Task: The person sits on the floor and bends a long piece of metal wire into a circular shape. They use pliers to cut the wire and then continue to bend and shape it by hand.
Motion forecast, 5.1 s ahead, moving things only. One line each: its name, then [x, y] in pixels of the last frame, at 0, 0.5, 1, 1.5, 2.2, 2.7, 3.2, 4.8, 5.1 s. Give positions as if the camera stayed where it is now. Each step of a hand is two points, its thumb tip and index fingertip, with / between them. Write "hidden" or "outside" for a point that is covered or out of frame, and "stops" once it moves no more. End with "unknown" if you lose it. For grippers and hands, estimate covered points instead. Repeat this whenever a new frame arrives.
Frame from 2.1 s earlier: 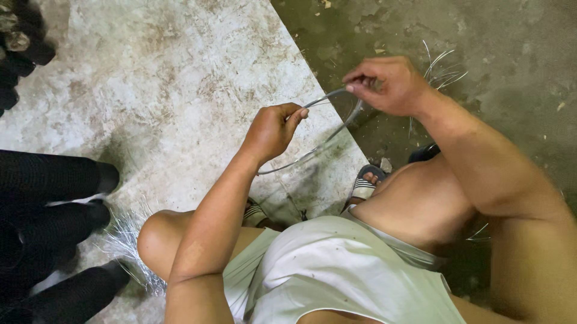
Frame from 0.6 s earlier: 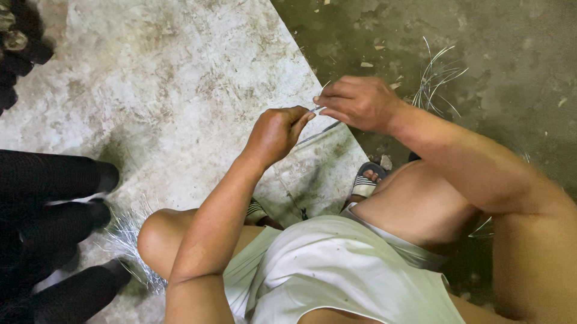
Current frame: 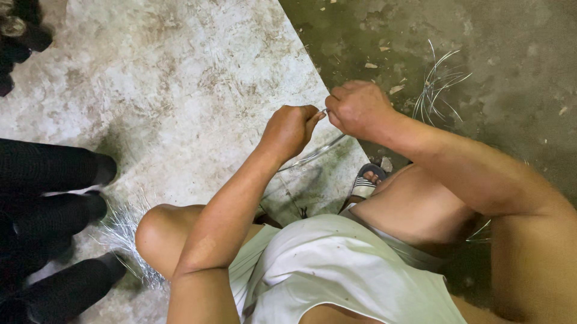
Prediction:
round coil of silver wire: [314, 140] [325, 147] [312, 130] [310, 143] [314, 143] [309, 136] [322, 139] [263, 59] [264, 54]
left hand: [324, 115]/[317, 120] [327, 142]/[322, 141] [315, 112]/[312, 113] [318, 111]/[317, 115] [319, 122]/[318, 122] [313, 111]/[312, 116] [318, 130]/[317, 128] [289, 115]/[287, 101] [296, 155]/[296, 146]
right hand: [332, 113]/[338, 109] [342, 138]/[338, 143] [325, 106]/[328, 96] [328, 112]/[331, 97] [344, 113]/[330, 90] [330, 100]/[333, 91] [343, 120]/[348, 127] [480, 110]/[475, 116] [409, 124]/[423, 130]

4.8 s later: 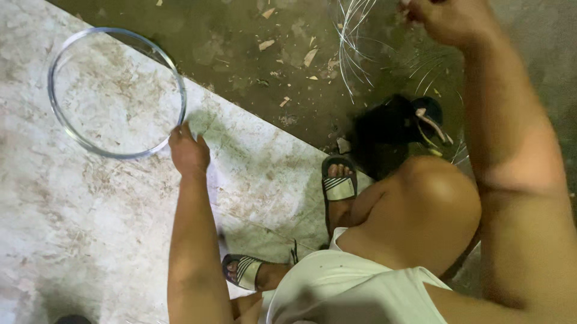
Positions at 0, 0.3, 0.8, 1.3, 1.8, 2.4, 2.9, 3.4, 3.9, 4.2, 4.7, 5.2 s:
round coil of silver wire: [117, 93] [108, 84] stops
bunch of short cut wire strands: [345, 34] [345, 34] [325, 21] [315, 27] [315, 34] [313, 31] [311, 29] [310, 22] [326, 6] outside [320, 25] [312, 18]
left hand: [199, 135]/[186, 121] [239, 173]/[233, 163] [255, 184]/[248, 172] [258, 185]/[252, 173] [258, 186]/[251, 174] [259, 187]/[252, 175] [260, 187]/[253, 176] [259, 187]/[253, 176] [258, 192]/[252, 182] [260, 192]/[255, 182] [260, 194]/[254, 184] [259, 186]/[252, 178]
right hand: outside/[406, 6] [336, 40]/[356, 30] [328, 55]/[344, 24] [329, 49]/[337, 29] [321, 59]/[332, 47] [316, 55]/[325, 51] [322, 53]/[330, 53] [328, 44]/[325, 36] [339, 13]/[339, 15] [350, 8]/[349, 11] [328, 46]/[335, 48] [322, 31]/[330, 21]

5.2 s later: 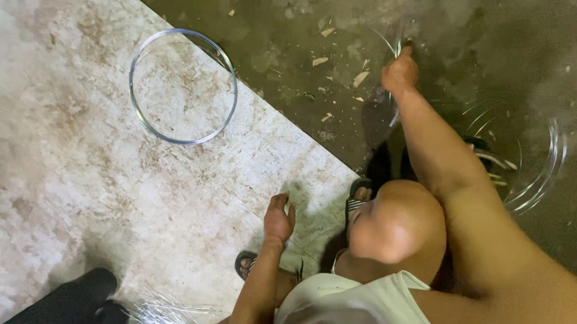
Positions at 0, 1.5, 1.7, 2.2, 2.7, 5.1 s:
bunch of short cut wire strands: [398, 63] [188, 206] [198, 213] [234, 237] [257, 199] [283, 191]
left hand: [292, 205]/[288, 195] [179, 205]/[202, 193] [154, 215]/[169, 186] [148, 233]/[179, 236] [189, 221]/[188, 198] unknown
right hand: [391, 64]/[401, 56] [264, 234]/[260, 231] [259, 225]/[260, 221] [268, 236]/[271, 234] [265, 206]/[276, 195] [293, 192]/[294, 190]

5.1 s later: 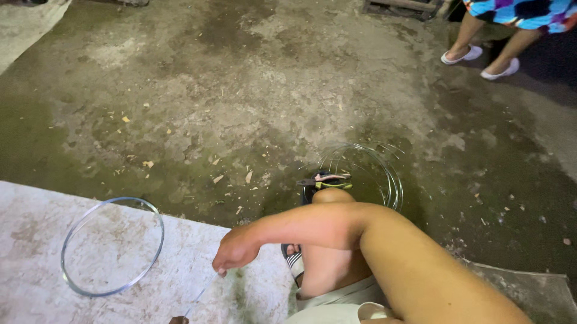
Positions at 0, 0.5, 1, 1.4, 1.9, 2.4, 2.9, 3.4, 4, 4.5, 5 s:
bunch of short cut wire strands: [215, 277] [222, 261] [228, 246] [204, 274] [209, 268] [212, 269] [210, 266] [215, 264] [218, 255] [215, 228] [230, 251]
right hand: [222, 272]/[224, 275] [231, 255]/[232, 260] [236, 242]/[232, 243] [219, 271]/[207, 266] [216, 262]/[214, 263] [215, 267]/[222, 258] [209, 270]/[225, 256] [218, 261]/[231, 247] [220, 255]/[231, 242] [215, 232]/[228, 224] [227, 261]/[232, 255]

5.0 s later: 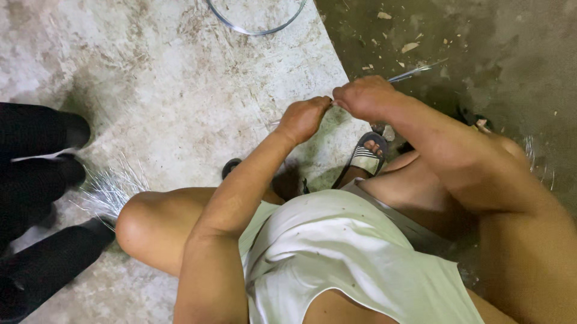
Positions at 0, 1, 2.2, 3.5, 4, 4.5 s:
bunch of short cut wire strands: [347, 99] [310, 75] [325, 90] [279, 102] [284, 104] [274, 108]
left hand: [322, 108]/[328, 106] [315, 76]/[319, 75] [324, 104]/[319, 109] [286, 103]/[288, 111] [279, 117]/[271, 110] [261, 136]/[252, 129]
right hand: [337, 105]/[343, 103] [321, 100]/[317, 94] [322, 72]/[323, 82] [343, 112]/[341, 94] [411, 65]/[418, 36] [563, 151]/[567, 149]

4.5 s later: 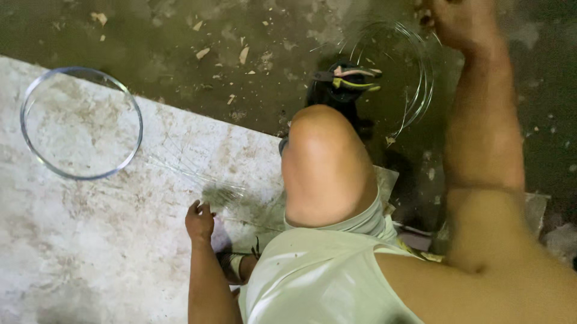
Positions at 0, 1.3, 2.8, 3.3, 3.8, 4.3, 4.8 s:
bunch of long curved wire strands: [424, 63] [417, 74] [405, 44] [410, 35] outside [256, 104] [187, 187]
left hand: [207, 201]/[199, 199] [212, 210]/[202, 207] [200, 207]/[190, 205] [202, 209]/[192, 208] [228, 167]/[220, 162] [245, 123]/[227, 106] [203, 164]/[213, 158]
right hand: outside [409, 90]/[422, 81] [410, 55]/[411, 51] [411, 43]/[412, 44] outside [251, 117]/[253, 103] [189, 125]/[160, 96]

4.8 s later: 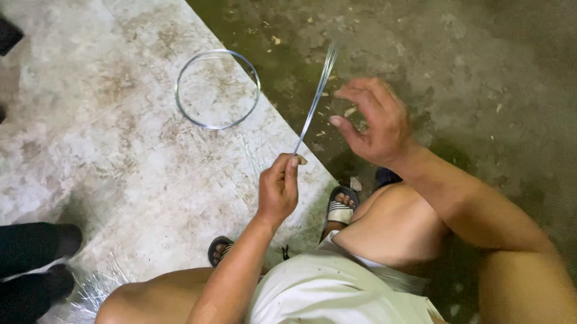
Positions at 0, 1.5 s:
bunch of long curved wire strands: [295, 155] [300, 123]
left hand: [295, 160]/[301, 163] [299, 132]/[310, 125]
right hand: [332, 119]/[335, 91] [302, 146]/[292, 142]

